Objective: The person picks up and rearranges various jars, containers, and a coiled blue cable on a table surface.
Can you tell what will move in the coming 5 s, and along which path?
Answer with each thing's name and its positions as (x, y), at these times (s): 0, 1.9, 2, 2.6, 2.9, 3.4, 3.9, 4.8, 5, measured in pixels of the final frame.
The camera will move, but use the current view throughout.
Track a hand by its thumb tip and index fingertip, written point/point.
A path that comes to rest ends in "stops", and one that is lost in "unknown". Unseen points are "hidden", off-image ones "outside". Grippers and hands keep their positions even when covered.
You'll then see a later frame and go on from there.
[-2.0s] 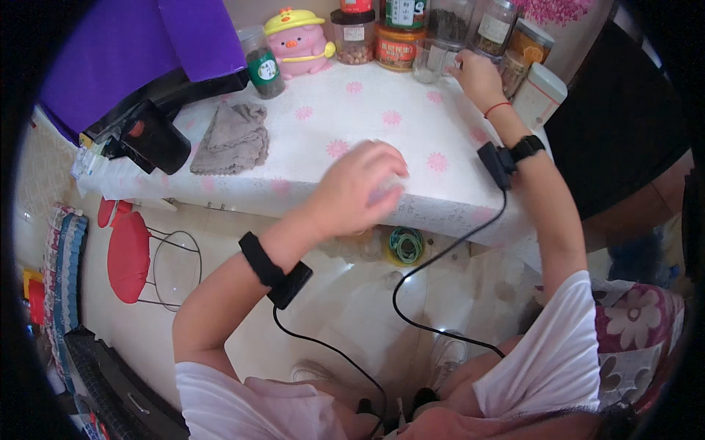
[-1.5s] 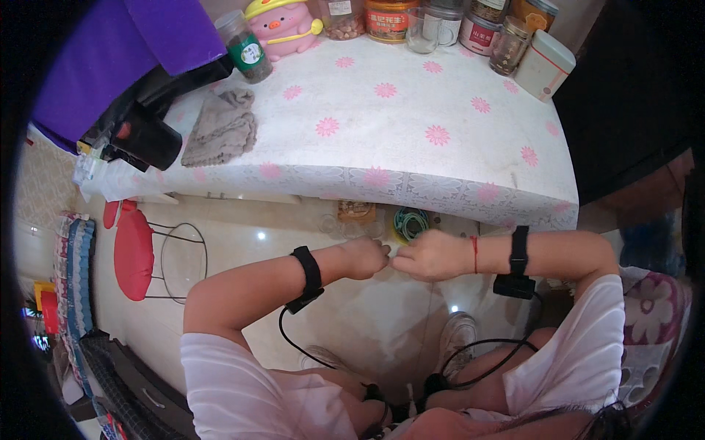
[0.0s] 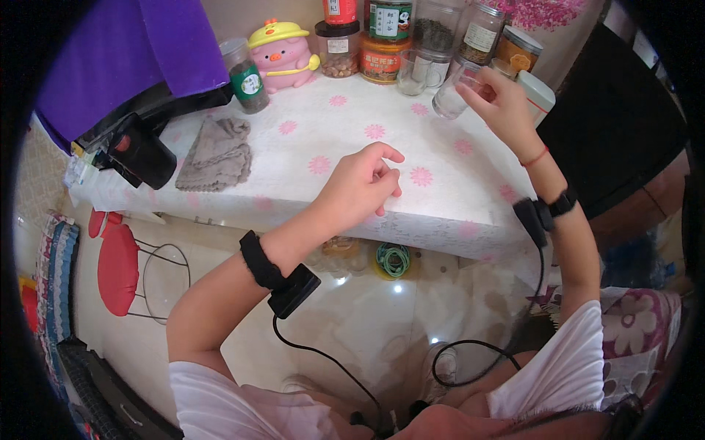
clear glass mug: (455, 93) (440, 79) stops
tall clear glass: hidden (359, 260) (359, 260) (362, 269) (364, 275) (368, 286) (464, 95) (463, 87) (465, 86)
left hand: (397, 172)/(400, 161) (363, 290)/(364, 286) (356, 296)/(356, 291) (327, 272)/(332, 267) (325, 273)/(330, 269) (315, 278)/(327, 267) (319, 280)/(328, 265) (330, 280)/(331, 265) (332, 270)/(327, 266)
right hand: (460, 93)/(481, 98) (415, 160)/(412, 154) (400, 201)/(394, 196) (361, 258)/(361, 255) (367, 267)/(370, 268) (378, 282)/(382, 277) (471, 79)/(476, 82) (471, 76)/(470, 69) (488, 75)/(486, 66)

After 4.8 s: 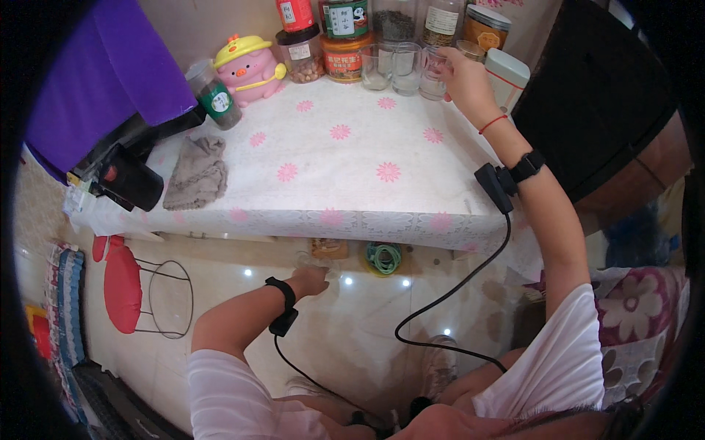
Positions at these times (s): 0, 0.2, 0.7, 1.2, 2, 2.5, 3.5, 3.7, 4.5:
clear glass cup with handle: (318, 267) (334, 270) (330, 296) (320, 85) (340, 78) (346, 74) stops
curved clear glass cup: (309, 260) (309, 260) (309, 260) (309, 260) (309, 260) (309, 260) (302, 283) (314, 317) (303, 88)
left hand: (325, 282)/(325, 267) (326, 272)/(322, 268) (324, 296)/(324, 292) (316, 74)/(306, 82) (340, 68)/(327, 70) (331, 89)/(326, 72) (303, 270)/(299, 267) (311, 301)/(310, 303) (303, 74)/(298, 76)
right hand: (441, 63)/(439, 56) (457, 60)/(455, 50) (388, 130)/(384, 124) (398, 118)/(389, 121) (400, 119)/(390, 123) (398, 122)/(391, 125) (406, 122)/(401, 127) (401, 123)/(396, 129) (394, 131)/(392, 131)

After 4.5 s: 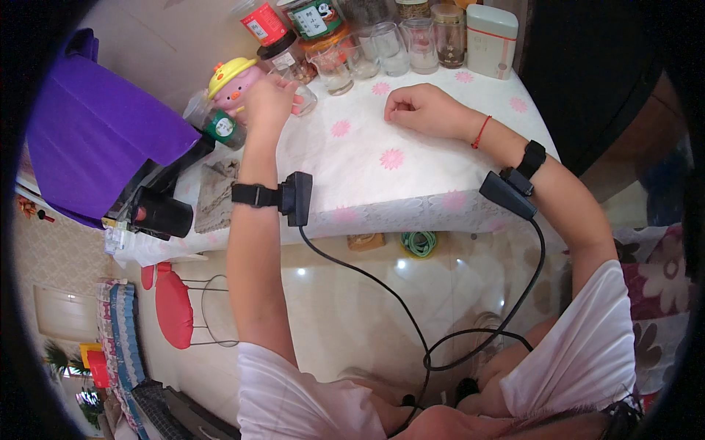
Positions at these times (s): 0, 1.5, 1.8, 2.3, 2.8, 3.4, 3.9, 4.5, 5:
curved clear glass cup: (297, 95) (308, 78) (308, 78) (298, 77) (298, 77) (304, 81) stops
left hand: (292, 83)/(289, 86) (306, 70)/(315, 60) (300, 65)/(301, 59) (338, 88)/(341, 78) (291, 88)/(288, 92) (313, 90)/(300, 81) (314, 91)/(302, 83) (370, 293)/(384, 282) (377, 255)/(383, 226)
right hand: (393, 115)/(393, 115) (393, 122)/(394, 123) (394, 122)/(393, 122) (394, 120)/(394, 119) (393, 121)/(394, 120) (395, 121)/(396, 122) (397, 121)/(396, 122) (396, 120)/(395, 120) (410, 299)/(402, 292)

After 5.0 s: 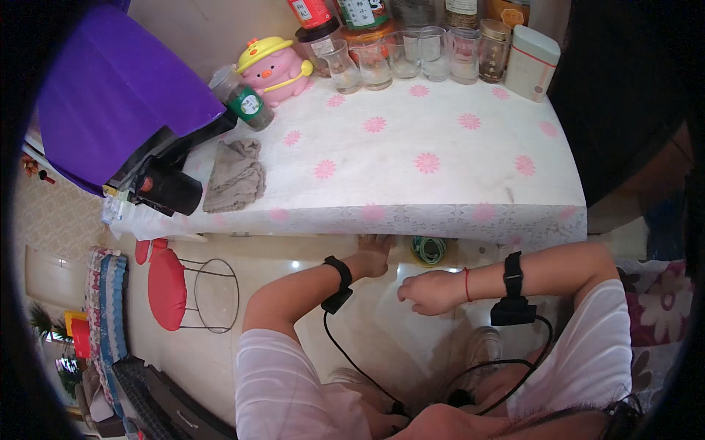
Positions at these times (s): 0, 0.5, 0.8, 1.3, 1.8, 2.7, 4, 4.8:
wooden box with coasters: (376, 242) (380, 251) (372, 257) (326, 282) (248, 218) (300, 95) stops
left hand: (381, 257)/(389, 229) (369, 280)/(364, 243) (378, 279)/(366, 243) (339, 310)/(309, 269) (280, 258)/(212, 209) (304, 105)/(274, 93) (373, 296)/(376, 290) (373, 285)/(379, 273)
right hand: (415, 306)/(406, 298) (409, 272)/(407, 255) (379, 269)/(379, 254) (373, 316)/(350, 281) (314, 306)/(261, 258) (313, 119)/(314, 80) (428, 294)/(427, 283) (437, 265)/(435, 258)

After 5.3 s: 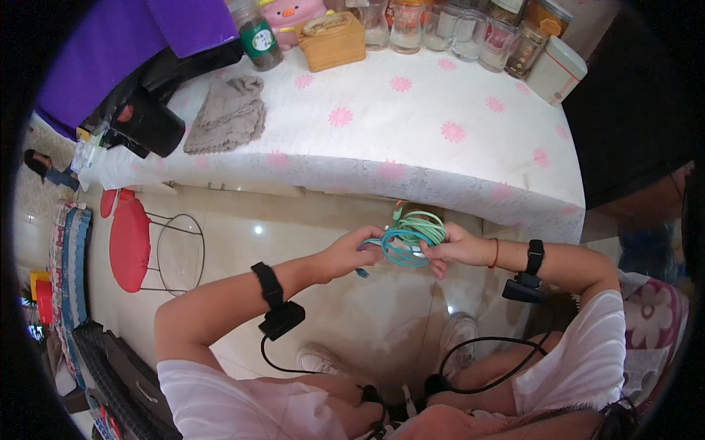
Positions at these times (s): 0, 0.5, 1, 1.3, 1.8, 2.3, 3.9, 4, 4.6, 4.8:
coiled blue and green cables: (412, 238) (443, 131) (446, 109) (458, 86) (429, 100) (425, 112) (294, 79) (294, 79) (290, 69) (277, 77)
left hand: (383, 260)/(386, 241) (393, 174)/(406, 140) (422, 111)/(424, 100) (412, 79)/(416, 76) (393, 46)/(441, 62) (427, 77)/(441, 81) (263, 77)/(264, 75) (261, 80)/(263, 76) (277, 92)/(274, 69) (274, 88)/(258, 69)
right hand: (423, 248)/(425, 254) (441, 156)/(432, 152) (442, 130)/(426, 121) (466, 88)/(448, 78) (440, 125)/(451, 90) (452, 127)/(444, 104) (309, 88)/(311, 77) (309, 89)/(312, 79) (304, 80)/(303, 63) (316, 132)/(313, 125)

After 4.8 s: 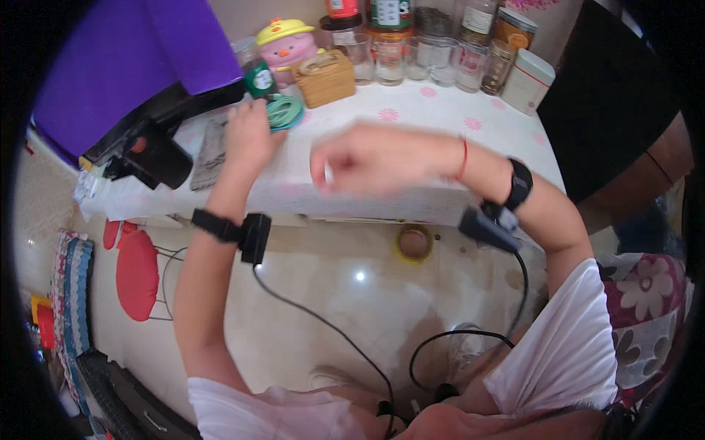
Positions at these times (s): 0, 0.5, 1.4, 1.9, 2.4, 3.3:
left hand: (292, 124)/(277, 107) (382, 287)/(387, 283) (402, 272)/(410, 260) (399, 273)/(407, 263) (403, 269)/(410, 260) (384, 278)/(372, 251)
right hand: (337, 162)/(333, 156) (468, 266)/(464, 263) (453, 249)/(456, 246) (443, 247)/(446, 243) (442, 246)/(443, 240) (409, 255)/(400, 243)

